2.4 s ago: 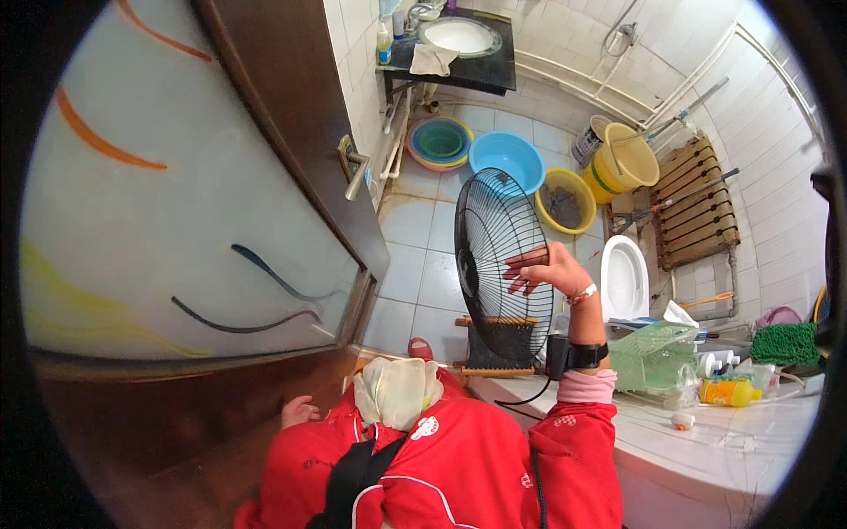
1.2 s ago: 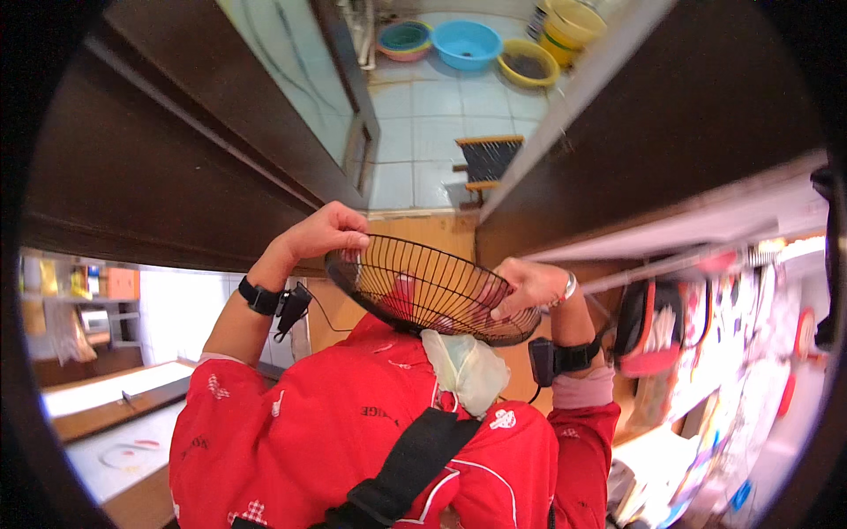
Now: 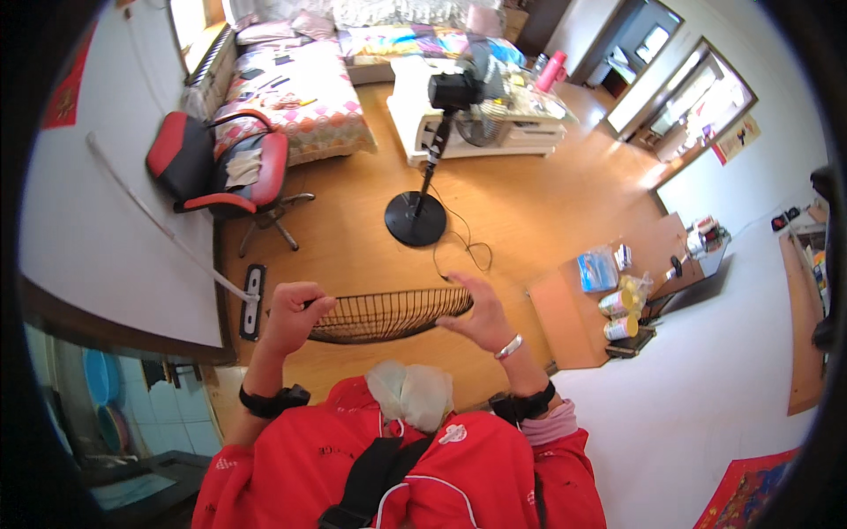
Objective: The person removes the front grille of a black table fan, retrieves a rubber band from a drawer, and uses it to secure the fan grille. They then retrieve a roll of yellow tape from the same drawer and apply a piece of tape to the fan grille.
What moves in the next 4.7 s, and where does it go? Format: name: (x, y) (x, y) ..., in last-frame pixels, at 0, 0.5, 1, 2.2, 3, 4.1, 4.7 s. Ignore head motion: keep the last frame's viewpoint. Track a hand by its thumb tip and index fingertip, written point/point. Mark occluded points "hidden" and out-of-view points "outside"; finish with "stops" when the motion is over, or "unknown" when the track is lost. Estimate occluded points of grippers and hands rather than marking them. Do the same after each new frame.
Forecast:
black wire front fan grille: (386, 315) (514, 192) (557, 126) (502, 96) (462, 108) stops
left hand: (332, 302)/(323, 311) (477, 178)/(475, 193) (520, 117)/(522, 128) (528, 100)/(527, 102) (509, 103)/(510, 103) (502, 104)/(503, 104) (499, 103)/(498, 102)
right hand: (440, 320)/(453, 277) (514, 268)/(506, 279) (549, 208)/(524, 211) (502, 122)/(485, 125) (467, 132)/(452, 142) (460, 126)/(445, 135) (459, 126)/(443, 135)

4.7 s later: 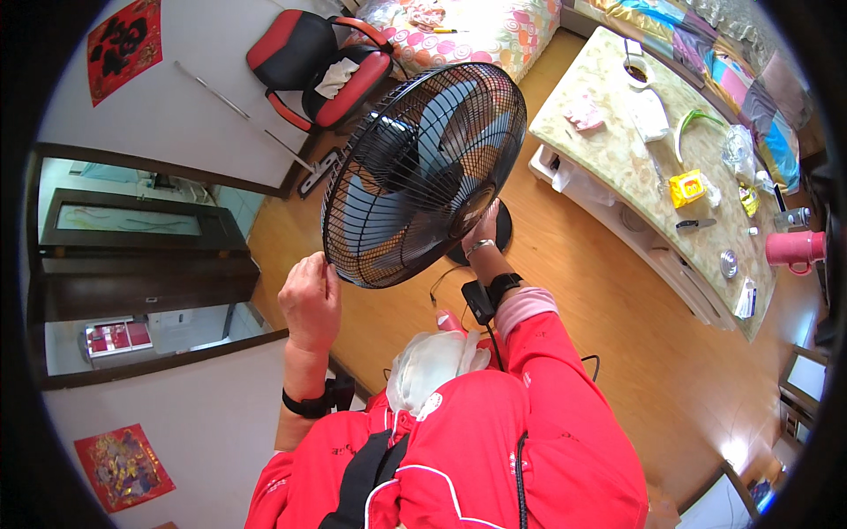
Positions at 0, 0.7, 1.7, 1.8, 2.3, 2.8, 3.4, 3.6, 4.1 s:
left hand: (330, 265)/(326, 262) (327, 264)/(325, 261) (309, 219)/(307, 209) (311, 219)/(311, 210) (316, 223)/(316, 209) (313, 218)/(314, 208) stops
right hand: (500, 197)/(475, 188) (492, 208)/(464, 204) (468, 226)/(442, 224) (465, 229)/(440, 228) (472, 226)/(445, 230) (473, 223)/(448, 226) (471, 223)/(443, 224) (468, 224)/(444, 223) (461, 229)/(435, 226)

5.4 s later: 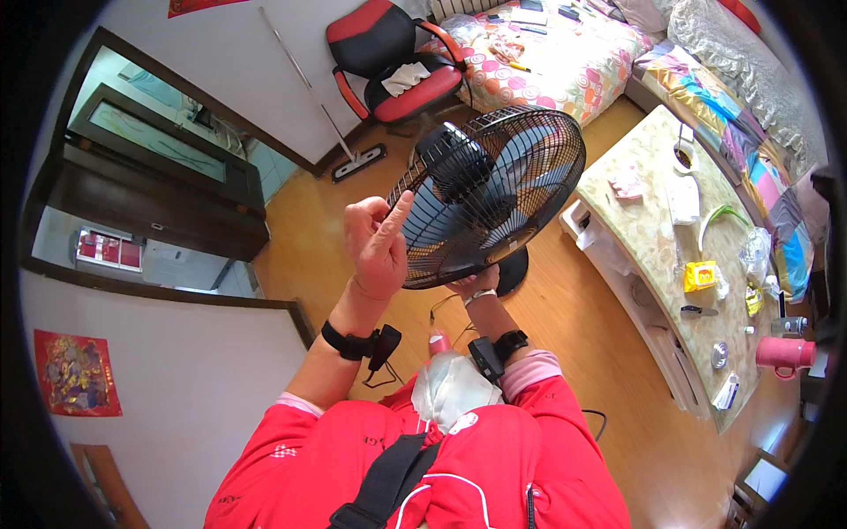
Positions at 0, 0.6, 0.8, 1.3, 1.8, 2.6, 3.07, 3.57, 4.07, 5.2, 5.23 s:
black wire front fan grille: (487, 205) (493, 223) (491, 235) (493, 285) (531, 368) (588, 367) (580, 380) (581, 382) (583, 388) stops
white wooden drawer: (676, 362) (676, 362) (676, 362) (676, 362) (676, 362) (670, 365) (668, 367) (658, 381) (651, 392) stops
white plastic-wrapped packet: hidden hidden hidden hidden hidden hidden hidden (650, 356) (650, 356) (656, 392) (658, 392)
left hand: (391, 221)/(409, 194) (441, 252)/(439, 231) (449, 276)/(442, 253) (444, 322)/(445, 306) (472, 389)/(475, 377) (553, 400)/(560, 388) (554, 406)/(561, 396) (558, 410)/(566, 401) (560, 414)/(566, 405) (559, 420)/(567, 411) (561, 421)/(570, 409)
right hand: (492, 257)/(463, 249) (493, 242)/(477, 237) (503, 248)/(483, 247) (527, 308)/(514, 312) (626, 432)/(618, 438) (651, 422)/(655, 418) (664, 386)/(676, 376) (652, 400)/(659, 391) (634, 413)/(644, 404) (657, 409)/(664, 394) (658, 406)/(665, 391)

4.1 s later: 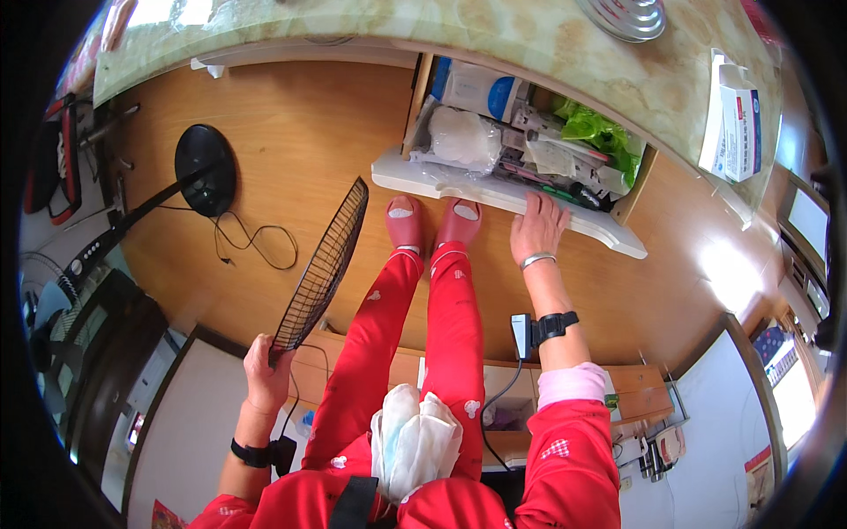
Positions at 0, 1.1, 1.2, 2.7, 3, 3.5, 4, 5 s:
black wire front fan grille: (324, 268) (331, 274) (331, 274) (330, 263) (319, 235) (274, 201) (264, 222) (267, 240)
white plastic-wrapped packet: (463, 138) (539, 156) (539, 156) (547, 159) stops
clear plastic bag of rubber bands: hidden (453, 140) (453, 140) (446, 135) (459, 142) (321, 235) (317, 249) (332, 260)
left hand: (290, 353)/(278, 344) (306, 356)/(297, 342) (308, 356)/(298, 339) (327, 347)/(336, 320) (321, 314)/(324, 286) (319, 276)/(308, 267) (310, 265)/(310, 271) (331, 282)/(315, 261)
right hand: (516, 215)/(528, 189) (563, 190)/(560, 152) (558, 186)/(555, 148) (439, 131)/(447, 131) (455, 135)/(458, 139) (327, 260)/(328, 260) (344, 257)/(325, 250) (312, 276)/(309, 261)

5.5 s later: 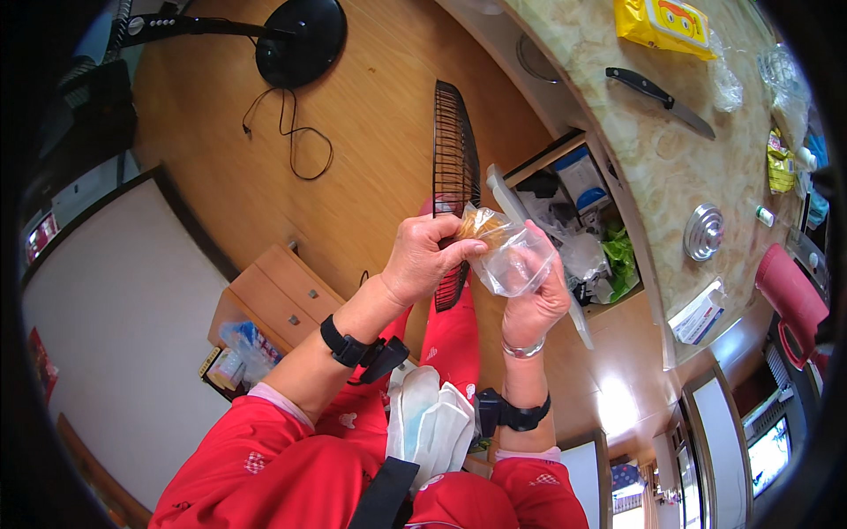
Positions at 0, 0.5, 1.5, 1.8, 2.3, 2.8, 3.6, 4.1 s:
black wire front fan grille: (455, 185) (431, 178) (403, 186) (415, 180) (417, 193) (223, 255) hidden hidden
clear plastic bag of rubber bands: (503, 251) (483, 226) (557, 225) (534, 203) (562, 212) hidden hidden hidden
left hand: (481, 245)/(464, 242) (457, 223)/(446, 224) (399, 222)/(396, 220) (397, 219)/(395, 219) (392, 241)/(398, 234) (249, 383)/(158, 322) unknown
right hand: (502, 261)/(516, 241) (544, 252)/(535, 241) (555, 240)/(554, 241) (532, 204)/(531, 207) (537, 238)/(538, 235) (516, 316)/(508, 308) unknown

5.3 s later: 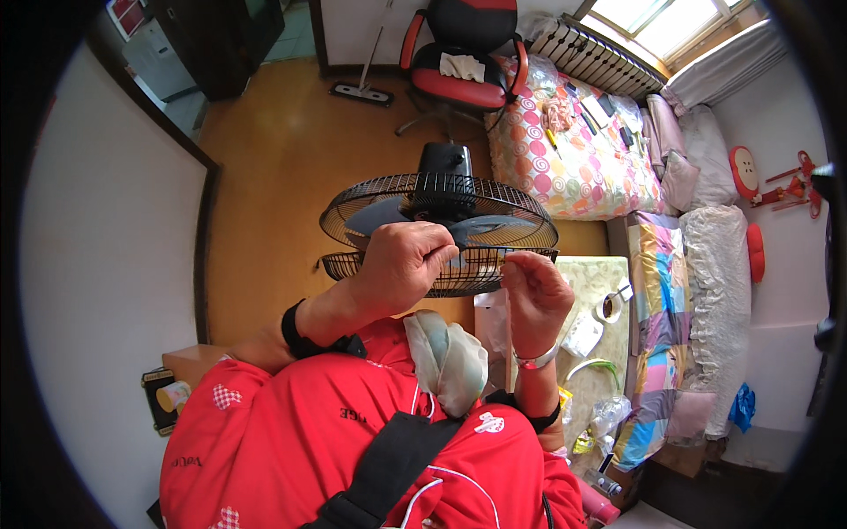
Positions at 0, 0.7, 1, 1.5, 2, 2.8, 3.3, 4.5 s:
black wire front fan grille: (450, 274) (457, 283) (469, 295) (445, 310) (447, 286) (451, 269) (458, 263) (462, 251)
thin yellow rubber band: (487, 247) (475, 250) (477, 275) (488, 282) (478, 257) (481, 227) (473, 222) (493, 211)
left hand: (452, 248)/(446, 249) (454, 266)/(447, 266) (458, 287)/(455, 288) (482, 302)/(486, 309) (468, 245)/(469, 247) (475, 222)/(473, 219) (466, 232)/(471, 219) (487, 226)/(486, 231)
right hand: (504, 266)/(509, 258) (499, 269)/(499, 256) (496, 291)/(498, 285) (490, 300)/(487, 293) (490, 271)/(490, 264) (477, 240)/(478, 235) (480, 218)/(479, 219) (505, 205)/(505, 197)

